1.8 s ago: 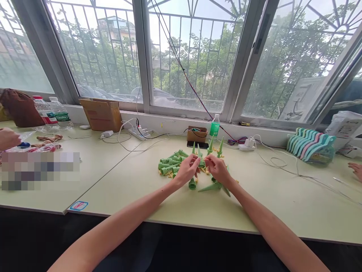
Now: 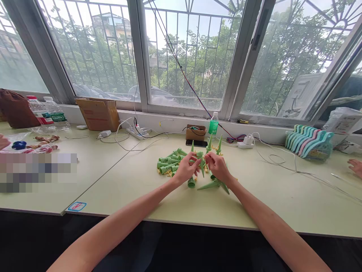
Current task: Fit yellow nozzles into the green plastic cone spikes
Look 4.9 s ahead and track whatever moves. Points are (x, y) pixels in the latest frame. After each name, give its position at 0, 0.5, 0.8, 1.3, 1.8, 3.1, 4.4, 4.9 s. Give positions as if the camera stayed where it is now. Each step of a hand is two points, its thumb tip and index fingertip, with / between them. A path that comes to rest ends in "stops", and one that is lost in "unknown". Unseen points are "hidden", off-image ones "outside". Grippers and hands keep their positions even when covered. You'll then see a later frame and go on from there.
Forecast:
green plastic cone spike: (201, 164) (201, 163) (201, 159) (200, 160) (200, 157) (199, 159) (200, 161) (198, 156)
left hand: (202, 160)/(199, 158) (202, 161)/(199, 157) (202, 161)/(200, 156) (198, 153)/(197, 162) (202, 158)/(201, 161) (199, 155)/(198, 159) (200, 164)/(199, 158) (197, 161)/(198, 161)

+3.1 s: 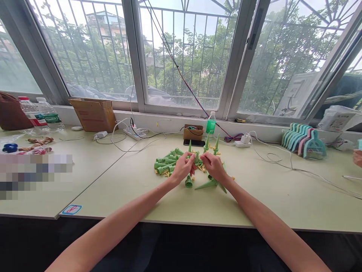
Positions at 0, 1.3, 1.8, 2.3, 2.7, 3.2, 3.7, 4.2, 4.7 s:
left hand: (196, 155)/(196, 159) (198, 164)/(197, 158) (195, 161)/(196, 161) (192, 162)/(190, 153) (190, 156)/(188, 168) (195, 163)/(195, 167) (198, 167)/(198, 162) (197, 165)/(198, 162) (197, 164)/(197, 159)
right hand: (202, 156)/(202, 162) (202, 157)/(207, 165) (202, 155)/(205, 165) (201, 161)/(201, 165) (201, 162)/(199, 164) (204, 162)/(205, 168) (204, 160)/(209, 168) (203, 161)/(207, 168) (203, 160)/(205, 168)

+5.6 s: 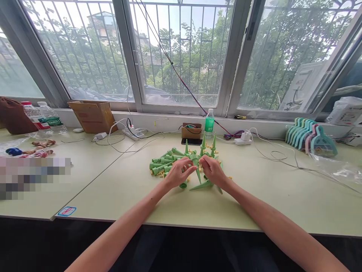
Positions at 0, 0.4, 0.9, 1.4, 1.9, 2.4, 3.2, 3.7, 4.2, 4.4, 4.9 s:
green plastic cone spike: (197, 168) (195, 160) (190, 164) (191, 164) (194, 158) (194, 161) (194, 164) (197, 168) (194, 161) (196, 160) (195, 165)
left hand: (197, 166)/(193, 170) (196, 166)/(192, 166) (188, 157)/(192, 175) (188, 157)/(193, 174) (195, 166)/(197, 167) (192, 161)/(193, 164) (193, 161)/(194, 174) (197, 169)/(193, 173) (196, 167)/(193, 166) (191, 159)/(191, 169) (192, 161)/(191, 174)
right hand: (201, 160)/(205, 167) (201, 159)/(205, 167) (198, 164)/(198, 170) (198, 163)/(198, 170) (200, 161)/(205, 169) (200, 160)/(205, 168) (199, 162)/(200, 169) (201, 160)/(205, 168) (201, 159)/(204, 168) stops

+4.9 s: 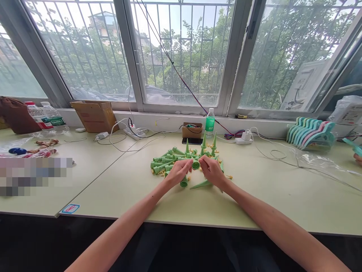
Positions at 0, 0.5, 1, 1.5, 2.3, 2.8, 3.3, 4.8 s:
green plastic cone spike: (196, 164) (196, 159) (195, 158) (196, 156) (193, 161) (193, 161) (196, 165) (192, 162)
left hand: (192, 160)/(192, 173) (198, 169)/(199, 164) (196, 166)/(196, 161) (192, 159)/(193, 159) (190, 156)/(191, 174) (191, 157)/(193, 171) (195, 161)/(189, 171) (194, 161)/(192, 159)
right hand: (200, 160)/(202, 168) (201, 160)/(206, 168) (200, 159)/(202, 166) (201, 157)/(202, 163) (198, 161)/(198, 164) (198, 160)/(198, 163) (199, 160)/(200, 164) (198, 162)/(195, 156)

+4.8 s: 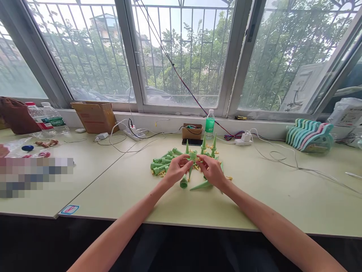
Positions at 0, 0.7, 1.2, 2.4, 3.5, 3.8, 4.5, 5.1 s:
left hand: (194, 162)/(192, 160) (196, 163)/(193, 163) (195, 164)/(193, 160) (187, 154)/(192, 174) (195, 163)/(190, 171) (196, 165)/(199, 163) (196, 167)/(199, 159) (193, 158)/(194, 161)
right hand: (198, 163)/(195, 157) (198, 163)/(197, 163) (199, 162)/(199, 168) (198, 162)/(196, 166) (200, 161)/(201, 168) (200, 161)/(204, 169) (200, 161)/(205, 169) (198, 163)/(200, 169)

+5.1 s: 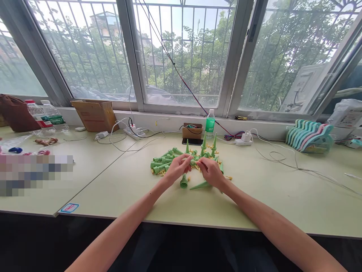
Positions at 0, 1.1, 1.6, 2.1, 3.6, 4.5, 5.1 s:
left hand: (193, 157)/(194, 160) (196, 167)/(195, 158) stops

